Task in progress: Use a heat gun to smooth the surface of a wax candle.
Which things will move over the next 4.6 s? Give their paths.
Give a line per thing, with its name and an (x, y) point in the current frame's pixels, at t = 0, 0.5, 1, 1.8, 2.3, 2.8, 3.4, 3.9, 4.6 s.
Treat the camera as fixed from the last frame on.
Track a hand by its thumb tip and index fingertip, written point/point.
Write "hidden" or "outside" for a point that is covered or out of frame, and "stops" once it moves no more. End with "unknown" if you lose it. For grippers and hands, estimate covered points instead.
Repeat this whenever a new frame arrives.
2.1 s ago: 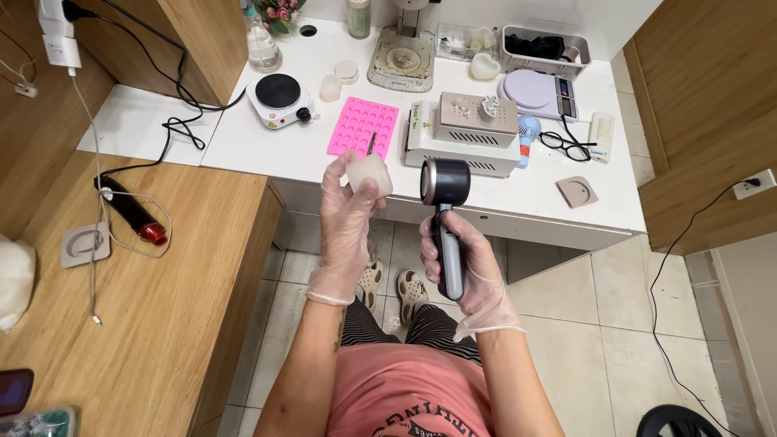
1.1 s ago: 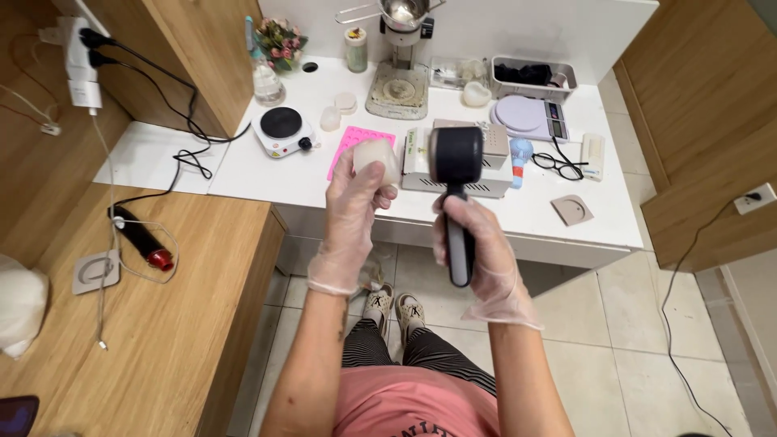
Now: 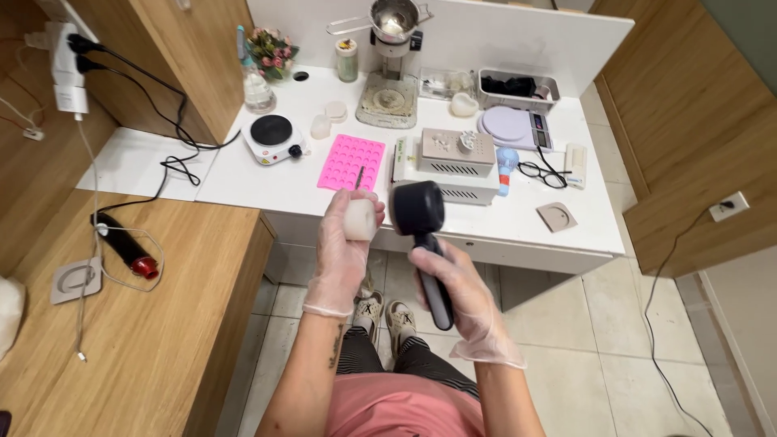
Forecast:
white translucent candle mold: (359, 220) (342, 218) (351, 223) (353, 221) (355, 217) (358, 219) (356, 217) (367, 222) (359, 217)
black handheld blower: (424, 239) (409, 235) (413, 239) (431, 229) (421, 229) (411, 232) (419, 223) (415, 223) (420, 233)
left hand: (341, 189)/(363, 196) (326, 190)/(339, 194) (340, 195)/(351, 199) (340, 194)/(352, 199) (343, 188)/(352, 181) (346, 189)/(358, 181) (348, 187)/(356, 178) (355, 192)/(368, 184) (345, 188)/(360, 178)
right hand: (417, 249)/(419, 258) (402, 247)/(406, 256) (408, 250)/(409, 261) (422, 240)/(423, 250) (413, 242)/(415, 252) (404, 245)/(408, 255) (408, 238)/(411, 246) (405, 240)/(407, 248) (412, 247)/(415, 256)

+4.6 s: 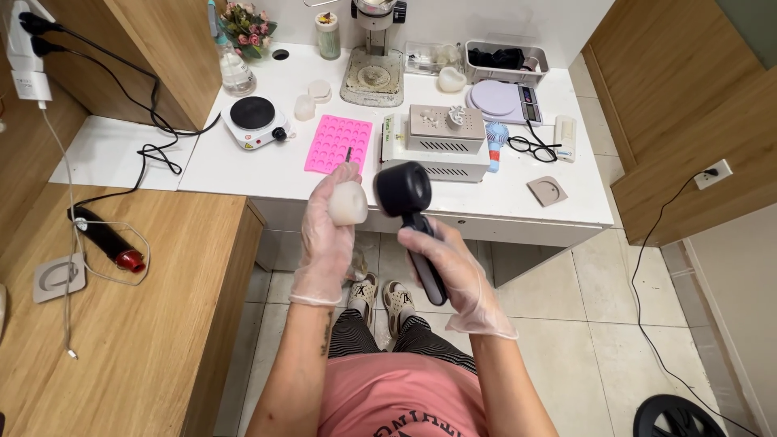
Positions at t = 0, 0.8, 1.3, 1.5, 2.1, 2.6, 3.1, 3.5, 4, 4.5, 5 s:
black handheld blower: (412, 217) (408, 205) (411, 207) (410, 220) (399, 227) (400, 224) (393, 223) (406, 222) stops
right hand: (404, 232)/(407, 241) (398, 224)/(398, 231) (402, 224)/(403, 232) (401, 235)/(406, 243) (392, 244)/(397, 250) (393, 242)/(396, 247) (386, 244)/(388, 242) (399, 241)/(403, 246) (400, 243)/(403, 246) (400, 243)/(403, 248) (403, 238)/(404, 242)

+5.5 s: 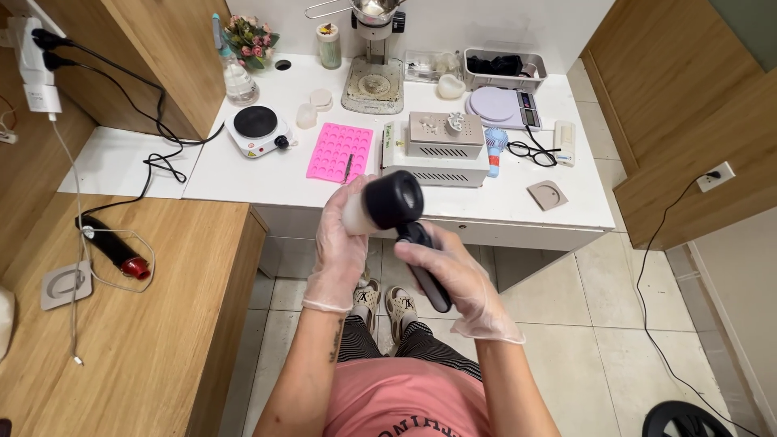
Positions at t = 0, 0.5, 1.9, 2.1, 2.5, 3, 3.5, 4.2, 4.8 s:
white translucent candle mold: (356, 214) (359, 215) (360, 215) (357, 214) (361, 215) (368, 225) (373, 229) (375, 238) (373, 238)
black handheld blower: (407, 225) (410, 222) (416, 214) (417, 226) (424, 215) (416, 221) (417, 242) (419, 238) (423, 228)
left hand: (349, 182)/(365, 177) (351, 186)/(364, 180) (338, 189)/(362, 179) (336, 188)/(360, 178) (341, 188)/(367, 181) (355, 199)/(388, 189) (366, 203)/(406, 197) (372, 212)/(396, 213) (365, 210)/(394, 203)
right hand: (399, 243)/(400, 245) (404, 240)/(410, 250) (410, 235)/(412, 242) (409, 245)/(412, 250) (413, 235)/(417, 237) (412, 254)/(427, 229) (421, 272)/(436, 239) (424, 273)/(435, 235) (423, 272)/(431, 246)

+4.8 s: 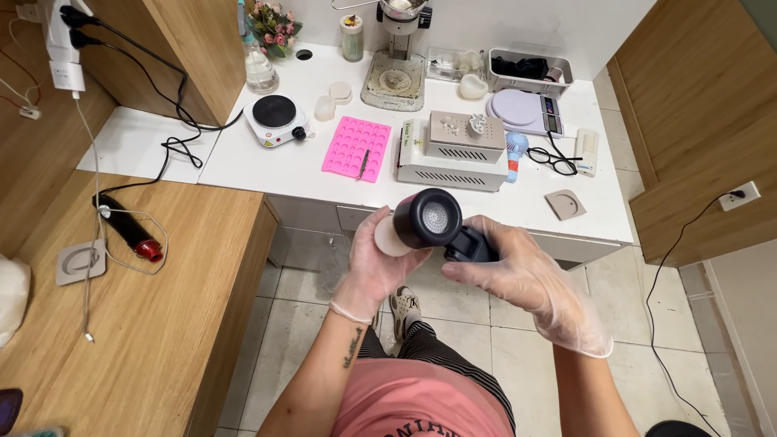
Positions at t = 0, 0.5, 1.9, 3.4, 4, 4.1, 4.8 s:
black handheld blower: (446, 231) (440, 247) (442, 227) (454, 229) (450, 233) (460, 223) (450, 231)

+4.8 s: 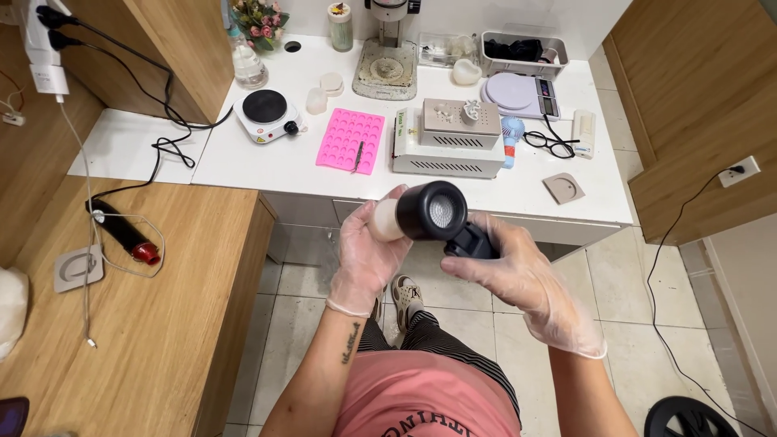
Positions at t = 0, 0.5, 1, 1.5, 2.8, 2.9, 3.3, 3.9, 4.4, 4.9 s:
white translucent candle mold: (386, 220) (389, 215) (388, 212) (387, 214) (384, 224) (382, 220) (376, 222) (369, 218) (374, 219) (377, 210)
black handheld blower: (446, 223) (448, 205) (454, 143) (436, 182) (421, 192) (429, 193) (413, 197) (420, 221) (432, 211) (433, 206)
left hand: (370, 201)/(401, 188) (367, 196)/(400, 184) (367, 195)/(395, 184) (363, 190)/(398, 187) (366, 197)/(394, 189) (360, 197)/(390, 192) (359, 198)/(387, 193) (342, 196)/(374, 190) (345, 198)/(376, 188) (351, 188)/(379, 179)
right hand: (448, 258)/(449, 232) (445, 244)/(453, 222) (468, 186)/(464, 156) (446, 207)/(423, 171) (439, 212)/(433, 188) (442, 210)/(436, 186) (427, 219)/(414, 184) (420, 252)/(426, 235) (425, 246)/(426, 231) (428, 236)/(424, 222)

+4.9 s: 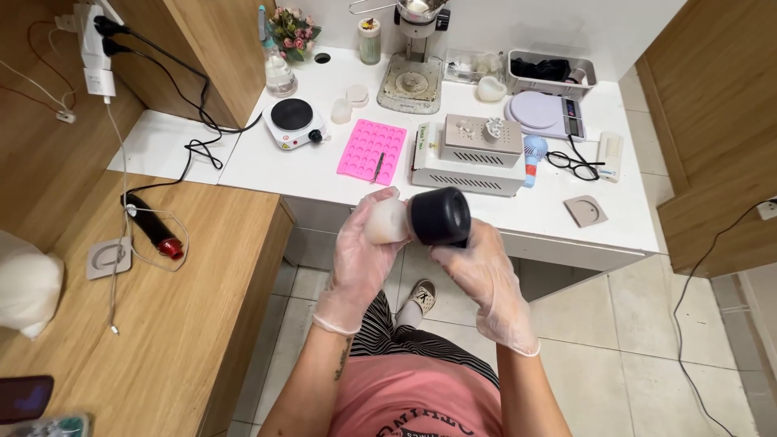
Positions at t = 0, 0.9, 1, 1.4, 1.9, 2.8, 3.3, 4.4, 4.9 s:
white translucent candle mold: (387, 222) (413, 216) (413, 216) (412, 215) (430, 142) (423, 153) (427, 164) (434, 171) (428, 178)
black handheld blower: (442, 221) (480, 209) (477, 212) (462, 217) (496, 156) (480, 170) (487, 173) (486, 179) (486, 180)
left hand: (363, 199)/(390, 192) (393, 196)/(419, 189) (392, 196)/(417, 189) (396, 199)/(411, 187) (405, 112)/(426, 105) (401, 129)/(426, 123) (409, 139)/(434, 130) (415, 150)/(429, 135) (399, 146)/(436, 154)
right hand: (435, 251)/(432, 237) (466, 240)/(458, 224) (467, 243)/(460, 225) (459, 243)/(456, 227) (482, 188)/(486, 179) (466, 201)/(470, 194) (471, 203)/(475, 196) (471, 210)/(477, 203) (472, 211)/(476, 204)

